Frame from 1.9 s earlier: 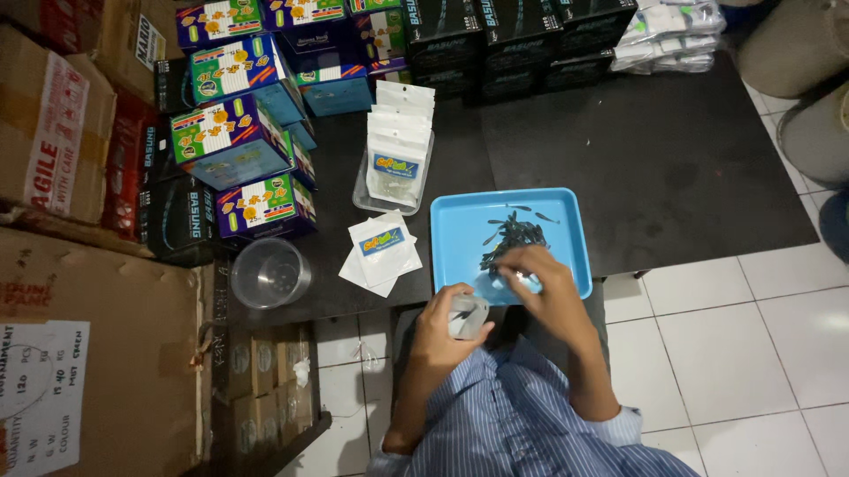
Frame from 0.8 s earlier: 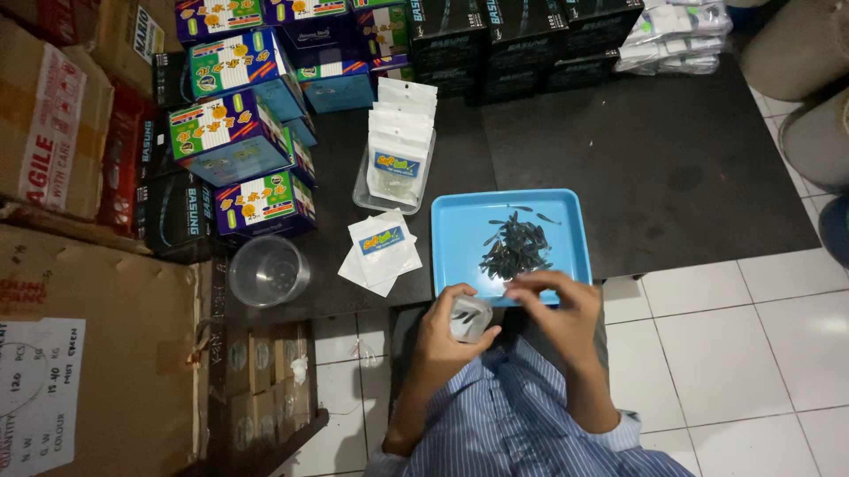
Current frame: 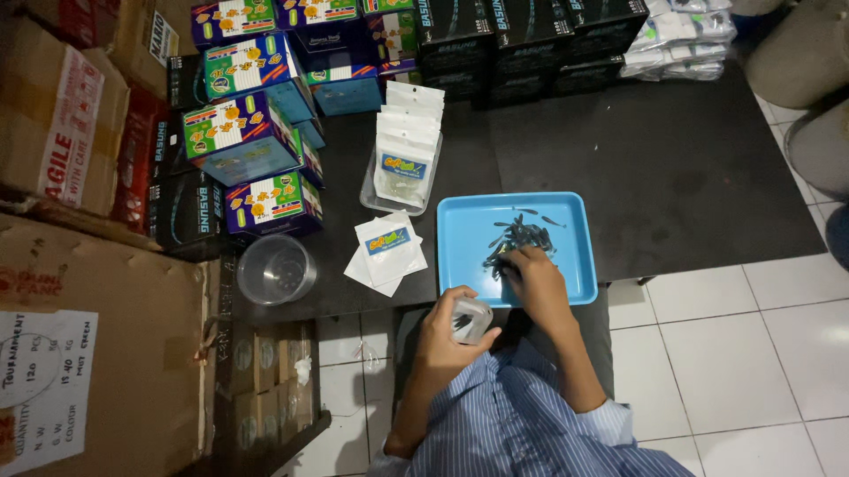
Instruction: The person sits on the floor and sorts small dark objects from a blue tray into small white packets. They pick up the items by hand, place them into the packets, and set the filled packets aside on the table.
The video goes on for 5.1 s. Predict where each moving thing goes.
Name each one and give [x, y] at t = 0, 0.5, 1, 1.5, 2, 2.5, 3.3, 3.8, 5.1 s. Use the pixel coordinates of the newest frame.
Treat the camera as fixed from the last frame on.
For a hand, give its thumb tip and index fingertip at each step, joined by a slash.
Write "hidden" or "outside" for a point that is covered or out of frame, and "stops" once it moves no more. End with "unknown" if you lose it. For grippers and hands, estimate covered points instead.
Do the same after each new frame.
right hand: [508, 275]/[503, 264] [511, 261]/[510, 259] [484, 318]/[485, 320] [502, 278]/[498, 263] [497, 277]/[496, 273] [507, 262]/[510, 257] [481, 318]/[479, 294] [495, 281]/[479, 270] [500, 257]/[498, 246]

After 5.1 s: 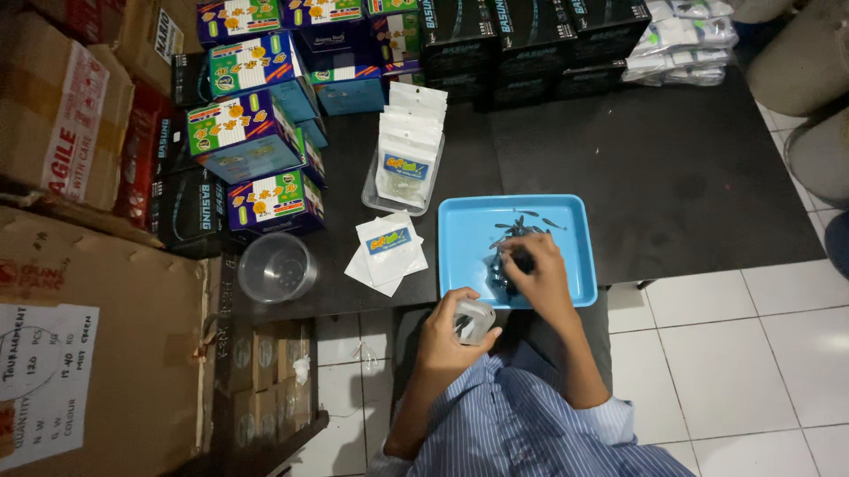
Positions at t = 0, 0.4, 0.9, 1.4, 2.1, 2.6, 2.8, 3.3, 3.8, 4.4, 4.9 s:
right hand: [501, 258]/[499, 247] [488, 310]/[485, 311] [508, 288]/[509, 266] [510, 274]/[508, 267] [483, 302]/[495, 288] [511, 280]/[518, 259] [512, 282]/[515, 266] [509, 272]/[510, 265] [496, 298]/[488, 293] [514, 281]/[514, 262] [512, 279]/[508, 272]

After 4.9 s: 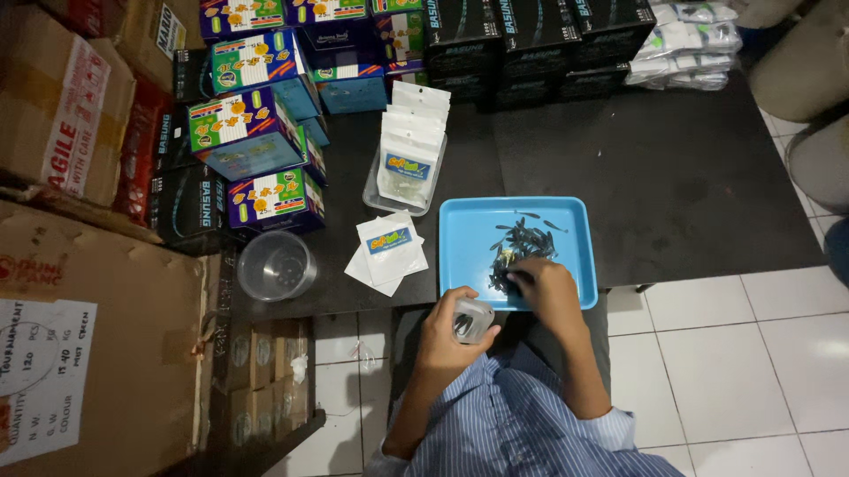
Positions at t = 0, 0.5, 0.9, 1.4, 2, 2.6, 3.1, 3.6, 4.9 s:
right hand: [513, 279]/[508, 273] [523, 259]/[524, 251] [516, 260]/[527, 254] [504, 273]/[506, 264] [501, 280]/[504, 274] [488, 313]/[482, 312] [506, 280]/[502, 271] [506, 289]/[505, 280] [498, 289]/[494, 279]

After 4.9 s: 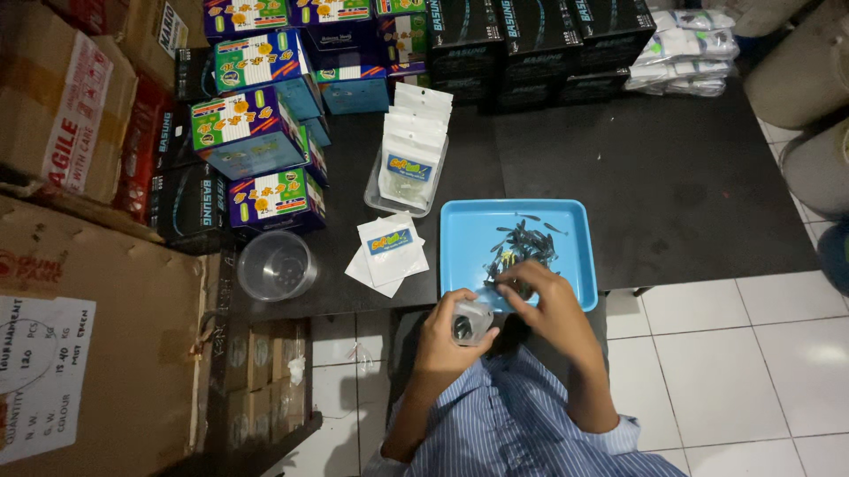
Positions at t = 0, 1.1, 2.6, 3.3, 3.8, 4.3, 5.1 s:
right hand: [499, 291]/[495, 281] [511, 268]/[513, 266] [478, 300]/[487, 312] [493, 291]/[495, 276] [491, 274]/[492, 271] [470, 315]/[469, 310] [500, 294]/[491, 282]

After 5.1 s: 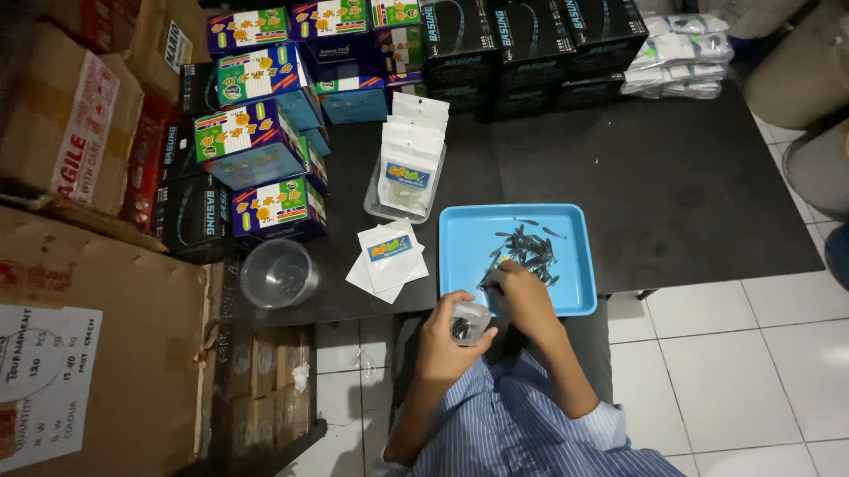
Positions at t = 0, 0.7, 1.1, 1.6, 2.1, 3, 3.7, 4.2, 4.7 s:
right hand: [500, 298]/[491, 287] [510, 268]/[498, 260] [473, 321]/[467, 312] [497, 292]/[486, 275] [497, 289]/[495, 285] [473, 316]/[476, 308] [500, 302]/[487, 284] [499, 279]/[484, 269] [471, 314]/[460, 312]

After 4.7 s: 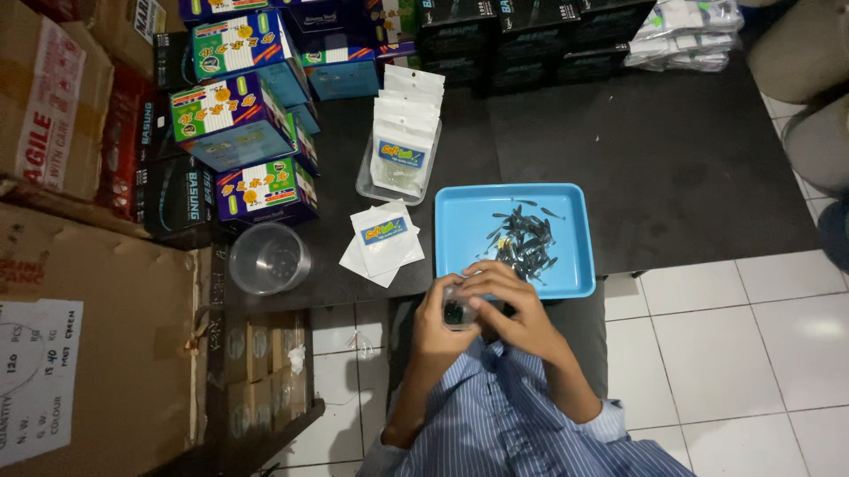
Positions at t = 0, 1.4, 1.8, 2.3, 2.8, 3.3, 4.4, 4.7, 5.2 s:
small dark fishing lure: hidden hidden hidden hidden hidden hidden [497, 253] [463, 254] [463, 254]
left hand: [478, 320]/[462, 279] [492, 318]/[467, 285] stops
right hand: [468, 301]/[457, 298] [498, 273]/[493, 263] [499, 270]/[501, 247] [493, 294]/[490, 283] [508, 280]/[498, 272] [504, 263]/[500, 255] [498, 259]/[503, 243] [497, 260]/[502, 246] [475, 296]/[482, 274]

